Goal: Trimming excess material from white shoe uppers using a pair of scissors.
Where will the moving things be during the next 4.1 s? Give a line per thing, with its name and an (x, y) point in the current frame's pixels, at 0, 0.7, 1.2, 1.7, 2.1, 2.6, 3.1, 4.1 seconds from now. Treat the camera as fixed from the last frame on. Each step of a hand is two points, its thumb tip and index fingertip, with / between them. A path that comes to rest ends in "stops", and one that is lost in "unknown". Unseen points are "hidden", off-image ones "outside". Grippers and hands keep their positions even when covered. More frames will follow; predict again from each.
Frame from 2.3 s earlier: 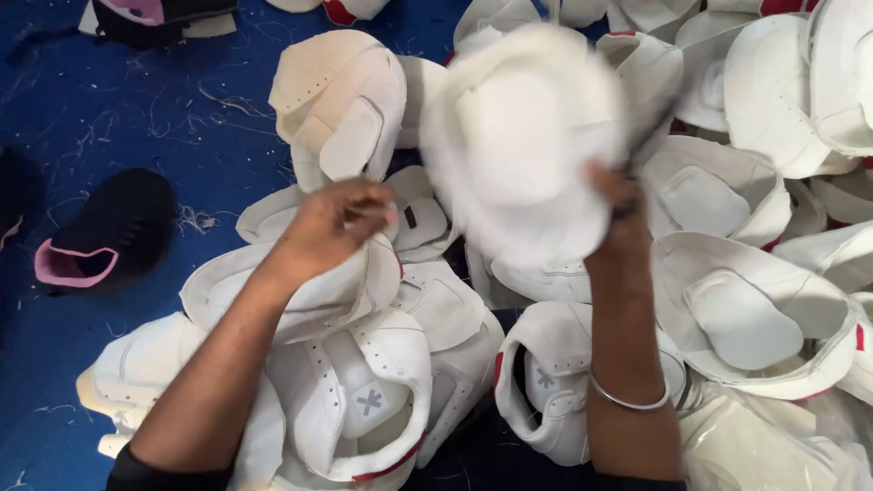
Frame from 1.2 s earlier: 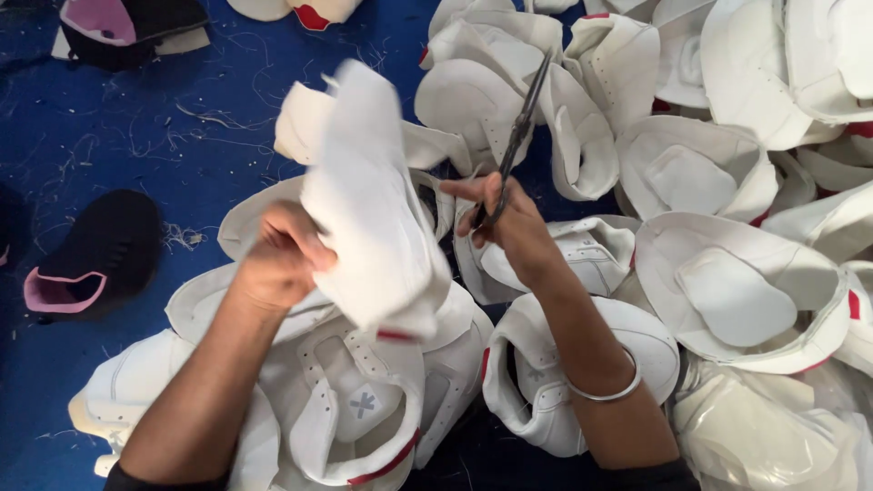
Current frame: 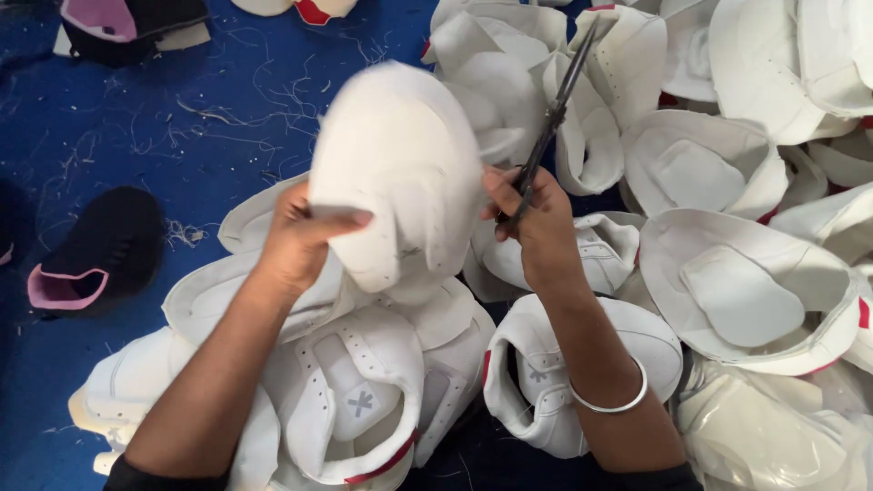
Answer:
black metal scissors: (551, 125) (428, 237) (450, 167) (461, 219) (481, 172) (607, 150) (540, 115) (393, 223)
white shoe upper with red heel: (396, 175) (299, 154) (322, 173) (341, 187) (315, 132) (431, 163) (389, 190) (293, 125)
left hand: (368, 232)/(368, 202) (207, 161)/(251, 127) (235, 187)/(280, 153) (249, 189)/(296, 153) (281, 197)/(290, 130) (343, 208)/(347, 156) (315, 199)/(334, 160) (243, 162)/(228, 119)
right hand: (496, 180)/(501, 179) (400, 273)/(455, 250) (442, 223)/(464, 234) (420, 245)/(467, 217) (476, 188)/(413, 211) (521, 171)/(530, 157) (508, 180)/(525, 170) (413, 264)/(450, 256)

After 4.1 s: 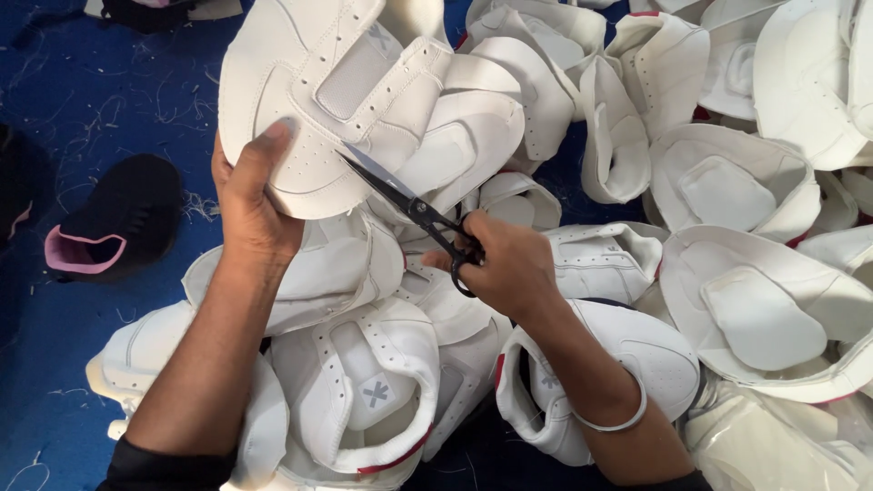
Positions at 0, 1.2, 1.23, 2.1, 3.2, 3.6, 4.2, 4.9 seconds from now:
black metal scissors: (420, 213) (429, 202) (430, 202) (554, 165) (578, 164) (583, 164) (477, 162) (426, 192)
white shoe upper with red heel: (331, 102) (362, 106) (362, 106) (425, 98) (457, 163) (452, 160) (391, 123) (341, 108)
left hand: (280, 136)/(265, 91) (316, 153)/(303, 105) (319, 154)/(306, 106) (394, 202)/(378, 163) (405, 214)/(423, 191) (403, 194)/(409, 188) (362, 172)/(365, 167) (322, 141)/(321, 141)
right hand: (436, 256)/(475, 251) (426, 257)/(483, 248) (427, 255)/(483, 247) (525, 239)/(495, 206) (485, 224)/(494, 190) (484, 224)/(498, 193) (463, 220)/(488, 219) (447, 239)/(480, 234)

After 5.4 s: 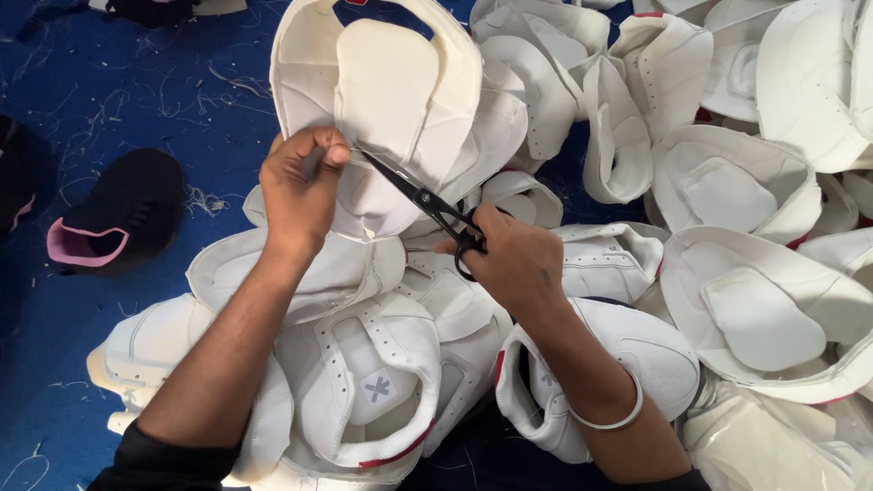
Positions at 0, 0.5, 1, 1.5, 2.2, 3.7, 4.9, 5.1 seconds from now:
black metal scissors: (426, 200) (497, 165) (511, 150) (517, 144) (567, 140) (573, 132) (479, 164) (491, 158)
white shoe upper with red heel: (375, 112) (358, 105) (420, 122) (422, 123) (473, 175) (463, 132) (500, 155) (500, 155)
white shoe upper with red heel: (488, 136) (488, 136) (488, 136) (488, 136) (488, 136) (488, 136) (390, 105) (410, 115)
left hand: (347, 147)/(346, 150) (325, 132)/(324, 134) (363, 155)/(363, 153) (368, 157)/(368, 157) (392, 181)/(393, 179) (344, 144)/(380, 131) (350, 148)/(309, 121) (357, 155)/(317, 124)
right hand: (458, 240)/(483, 237) (469, 216)/(512, 217) (481, 200)/(510, 214) (489, 199)/(502, 220) (499, 199)/(490, 179) (501, 194)/(520, 194) (468, 226)/(520, 218) (467, 222)/(524, 211)

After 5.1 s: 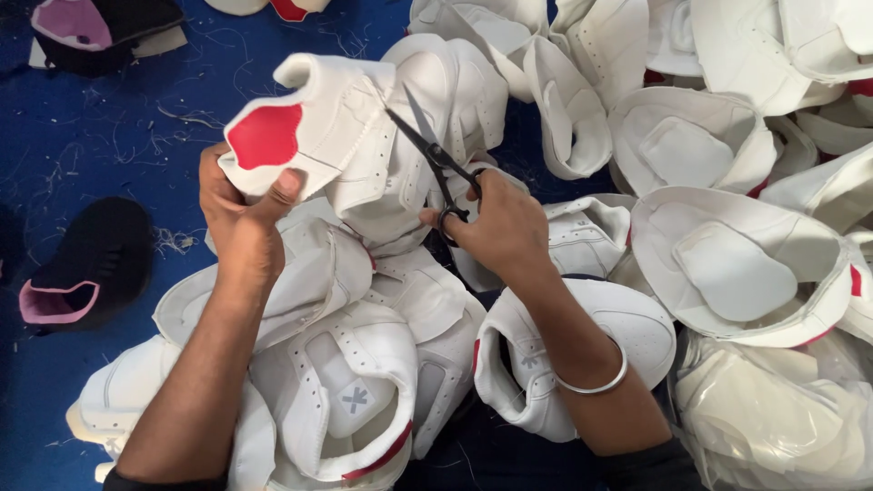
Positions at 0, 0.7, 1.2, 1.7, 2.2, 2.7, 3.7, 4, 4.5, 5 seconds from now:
black metal scissors: (436, 155) (435, 163) (473, 153) (567, 142) (473, 181) (400, 190) (392, 210) (387, 218) (431, 174) (412, 187)
white shoe upper with red heel: (307, 125) (232, 98) (333, 262) (339, 183) (317, 134) (246, 134) (257, 141) (269, 145) (276, 144) (228, 127)
left hand: (294, 172)/(255, 148) (182, 182)/(184, 118) (254, 204)/(269, 184) (248, 174)/(309, 159) (336, 196)/(332, 174) (230, 167)/(245, 137) (258, 172)/(249, 137) (268, 172)/(259, 139) (259, 175)/(263, 141) (215, 172)/(242, 130)
right hand: (421, 221)/(479, 203) (427, 219)/(479, 214) (513, 168)/(452, 222) (483, 192)/(491, 171) (431, 209)/(435, 211) (433, 240)/(449, 217) (405, 260)/(459, 234) (410, 259)/(447, 244) (413, 241)/(458, 230) (402, 250)/(451, 238)

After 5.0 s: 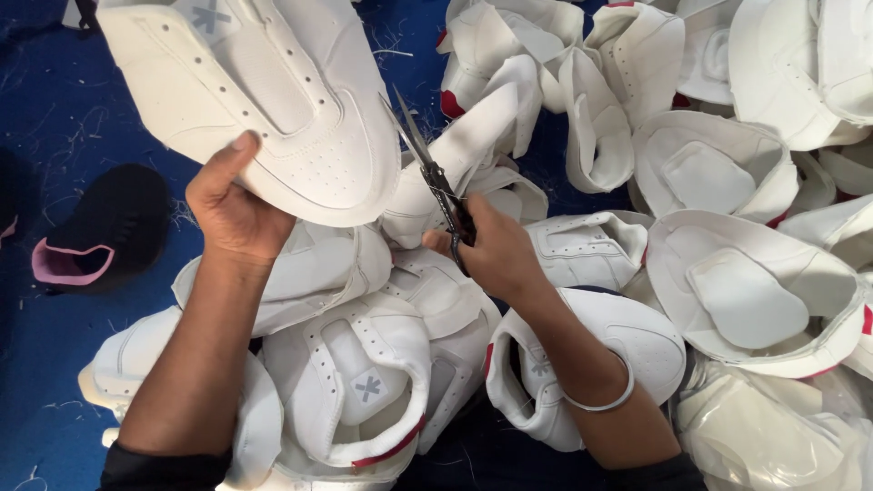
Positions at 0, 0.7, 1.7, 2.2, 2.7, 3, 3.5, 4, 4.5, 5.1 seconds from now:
black metal scissors: (435, 177) (478, 157) (587, 155) (435, 185) (432, 177) (431, 178) (414, 197) (410, 199) (410, 199) (527, 135)
white shoe upper with red heel: (259, 98) (305, 113) (448, 115) (319, 107) (290, 102) (299, 104) (297, 107) (308, 108) (307, 107) (367, 125)
left hand: (247, 142)/(273, 103) (289, 155)/(315, 125) (355, 164)/(334, 123) (309, 145)/(315, 129) (309, 142)/(286, 115) (334, 156)/(306, 125) (267, 137)/(279, 125) (303, 149)/(291, 131) (334, 162)/(316, 132) (354, 209)/(351, 156)
right hand: (421, 239)/(467, 232) (459, 208)/(461, 218) (498, 219)/(491, 158) (428, 228)/(457, 212) (473, 215)/(486, 191) (473, 212)/(487, 195) (439, 240)/(471, 225) (425, 244)/(468, 228) (437, 235)/(470, 231) (482, 198)/(478, 196)

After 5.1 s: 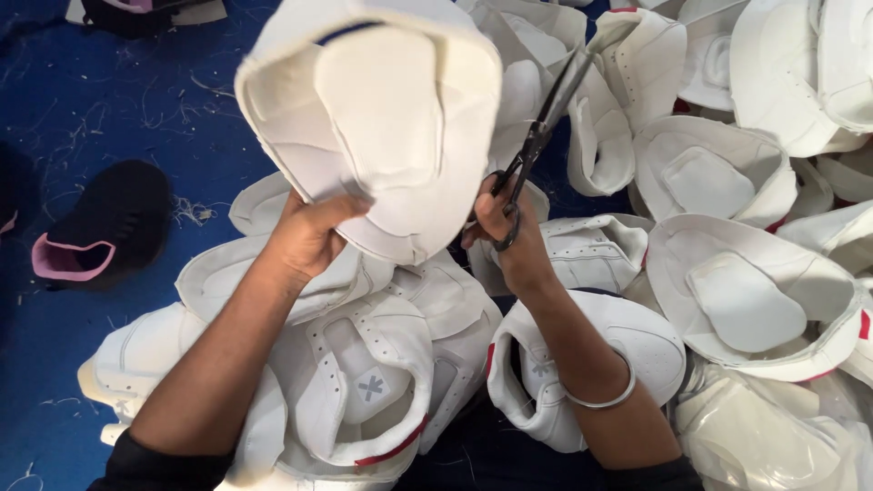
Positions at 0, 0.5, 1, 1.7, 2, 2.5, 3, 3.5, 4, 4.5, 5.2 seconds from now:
black metal scissors: (533, 140) (546, 165) (556, 179) (541, 151) (434, 227) (436, 219) (438, 220) (429, 222) (427, 218) (424, 224) (432, 223)
white shoe upper with red heel: (375, 125) (407, 125) (424, 163) (307, 109) (344, 124) (365, 141) (376, 146) (398, 162) (364, 140) (364, 140) (380, 150)
left hand: (359, 209)/(358, 155) (370, 217)/(374, 181) (352, 197)/(341, 128) (329, 199)/(312, 134) (333, 161)/(345, 131) (352, 184)/(367, 160) (360, 185)/(376, 159) (366, 182)/(388, 156) (367, 188)/(380, 158) (360, 182)/(374, 154) (362, 186)/(378, 163)
right hand: (487, 202)/(483, 199) (459, 215)/(469, 184) (504, 187)/(532, 180) (504, 198)/(507, 201) (466, 283)/(457, 285) (498, 266)/(457, 289) (527, 254)/(460, 304) (504, 264)/(443, 304) (511, 252)/(451, 303) (506, 256)/(446, 309) (513, 255)/(454, 306)

